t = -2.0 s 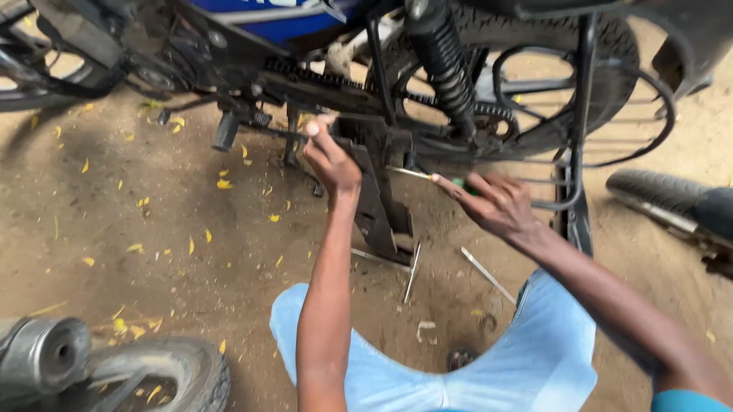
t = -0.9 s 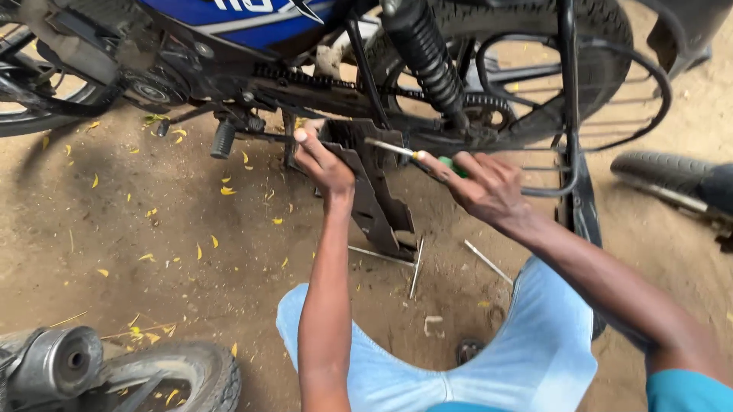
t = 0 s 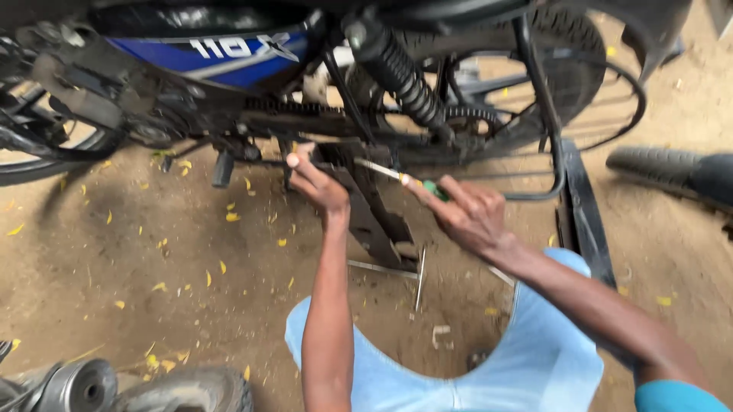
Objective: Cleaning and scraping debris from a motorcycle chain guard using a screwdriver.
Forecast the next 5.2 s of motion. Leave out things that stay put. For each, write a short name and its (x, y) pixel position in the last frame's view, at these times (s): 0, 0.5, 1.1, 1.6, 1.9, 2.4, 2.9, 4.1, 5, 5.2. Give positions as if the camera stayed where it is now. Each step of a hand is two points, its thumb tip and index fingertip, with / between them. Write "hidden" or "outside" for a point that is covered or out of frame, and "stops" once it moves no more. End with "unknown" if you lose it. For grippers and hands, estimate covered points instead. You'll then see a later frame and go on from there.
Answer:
black metal chain guard: (366, 203) (365, 198) (366, 204) (364, 191) stops
green and yellow screwdriver: (408, 180) (407, 179) (410, 197) (384, 211) (379, 203) stops
right hand: (441, 198)/(402, 184) (432, 199)/(404, 184) (439, 206)/(407, 190) (384, 229)/(392, 211) (384, 225)/(392, 213) (381, 227)/(387, 213) (382, 223)/(387, 211) (382, 218)/(384, 201) (384, 219)/(387, 204) (387, 222)/(388, 206)

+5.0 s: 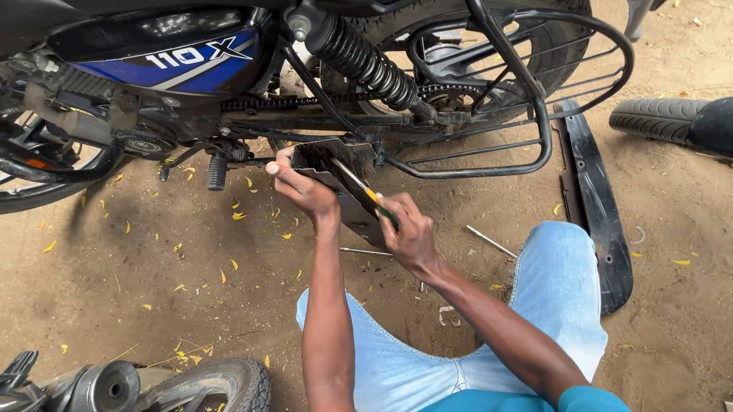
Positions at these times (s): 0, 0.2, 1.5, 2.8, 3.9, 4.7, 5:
black metal chain guard: (346, 187) (347, 185) (356, 204) (355, 203) (336, 208) stops
green and yellow screwdriver: (371, 195) (372, 191) (375, 186) (394, 198) (370, 210) (376, 217) (379, 219)
left hand: (268, 169)/(307, 158) (270, 169)/(308, 158) (292, 169)/(298, 155) (282, 163)/(302, 151) (244, 200)/(294, 179) stops
right hand: (380, 210)/(379, 195) (385, 212)/(383, 196) (389, 201)/(383, 189) (414, 210)/(402, 196) (403, 222)/(377, 211) (404, 234)/(383, 216) (407, 234)/(386, 218)

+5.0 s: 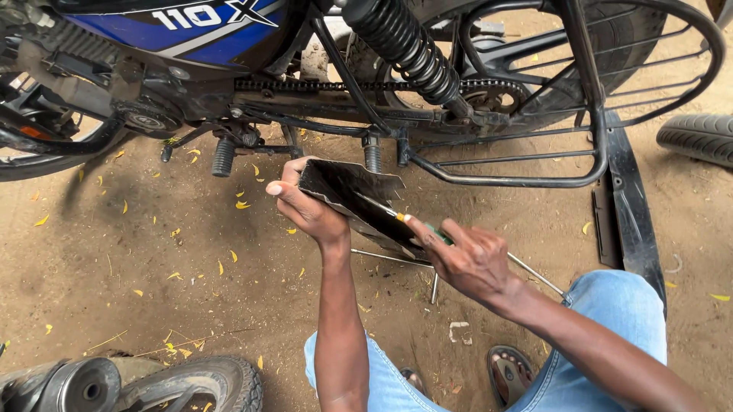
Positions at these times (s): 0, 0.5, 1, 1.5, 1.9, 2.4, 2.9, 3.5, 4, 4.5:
green and yellow screwdriver: (402, 217) (404, 213) (406, 219) (409, 223) (409, 219) (408, 212) (411, 228) (418, 224) (422, 218) (426, 210)
right hand: (430, 236)/(411, 218) (431, 234)/(413, 216) (432, 242)/(413, 224) (436, 247)/(415, 228) (435, 243)/(415, 225) (431, 238)/(416, 220) (428, 252)/(415, 231) (432, 245)/(420, 226) (442, 234)/(424, 222) (440, 233)/(426, 216)

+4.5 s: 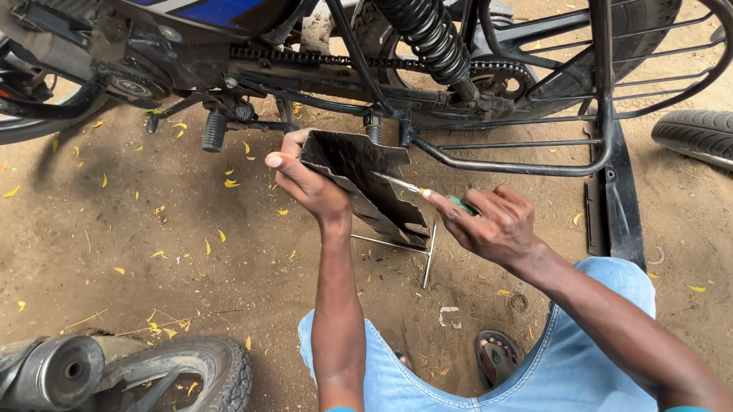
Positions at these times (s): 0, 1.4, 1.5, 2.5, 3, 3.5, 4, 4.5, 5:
green and yellow screwdriver: (426, 193) (422, 195) (422, 198) (433, 196) (430, 188) (428, 193) (429, 200) (442, 195) (443, 199)
right hand: (438, 217)/(427, 199) (438, 212)/(422, 195) (441, 215)/(421, 200) (449, 210)/(429, 200) (447, 205)/(425, 197) (447, 202)/(425, 196) (449, 205)/(424, 200) (454, 212)/(437, 202) (455, 217)/(439, 207)

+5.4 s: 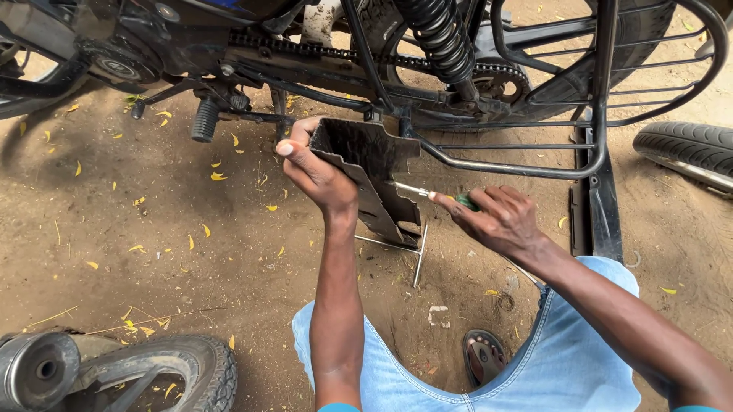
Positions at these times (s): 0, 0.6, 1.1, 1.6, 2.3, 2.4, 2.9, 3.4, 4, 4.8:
green and yellow screwdriver: (438, 196) (447, 191) (448, 183) (439, 172) (431, 178) (427, 187) (434, 182) (454, 178) (451, 184) (457, 183)
right hand: (450, 213)/(434, 198) (457, 204)/(443, 193) (462, 192)/(442, 184) (454, 185)/(431, 175) (451, 188)/(425, 180) (451, 193)/(421, 188) (454, 193)/(430, 186) (468, 188)/(449, 181) (468, 186)/(449, 180) (468, 197)/(451, 185)

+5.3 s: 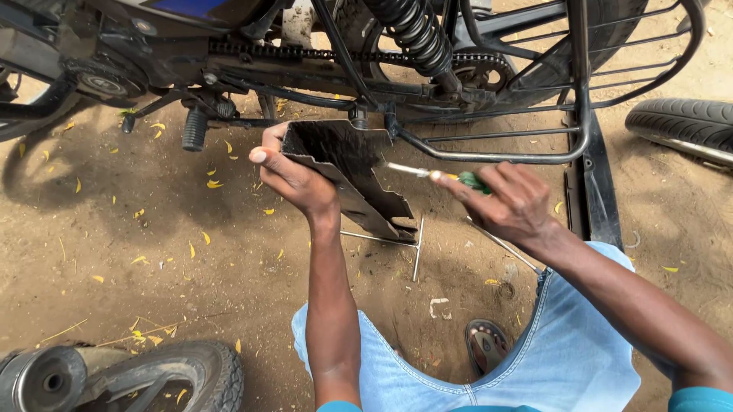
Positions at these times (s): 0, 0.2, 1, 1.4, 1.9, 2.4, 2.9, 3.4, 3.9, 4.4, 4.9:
green and yellow screwdriver: (442, 176) (444, 175) (438, 179) (435, 183) (422, 177) (381, 184) (374, 207) (371, 197) (366, 187) (378, 208) (382, 194)
left hand: (254, 161)/(304, 141) (253, 161)/(304, 142) (253, 160)/(305, 137) (254, 161)/(305, 136) (249, 158)/(299, 140) (243, 151)/(297, 138) (240, 148)/(294, 139) (244, 148)/(302, 138) (244, 149)/(304, 139) (264, 151)/(319, 139) (259, 156)/(314, 143)
right hand: (460, 187)/(437, 181) (456, 192)/(439, 182) (454, 188)/(428, 181) (451, 188)/(430, 183) (441, 190)/(419, 177) (411, 206)/(385, 192) (403, 237)/(381, 209) (402, 220)/(377, 196) (395, 207)/(372, 188) (402, 226)/(383, 209) (401, 211)/(384, 195)

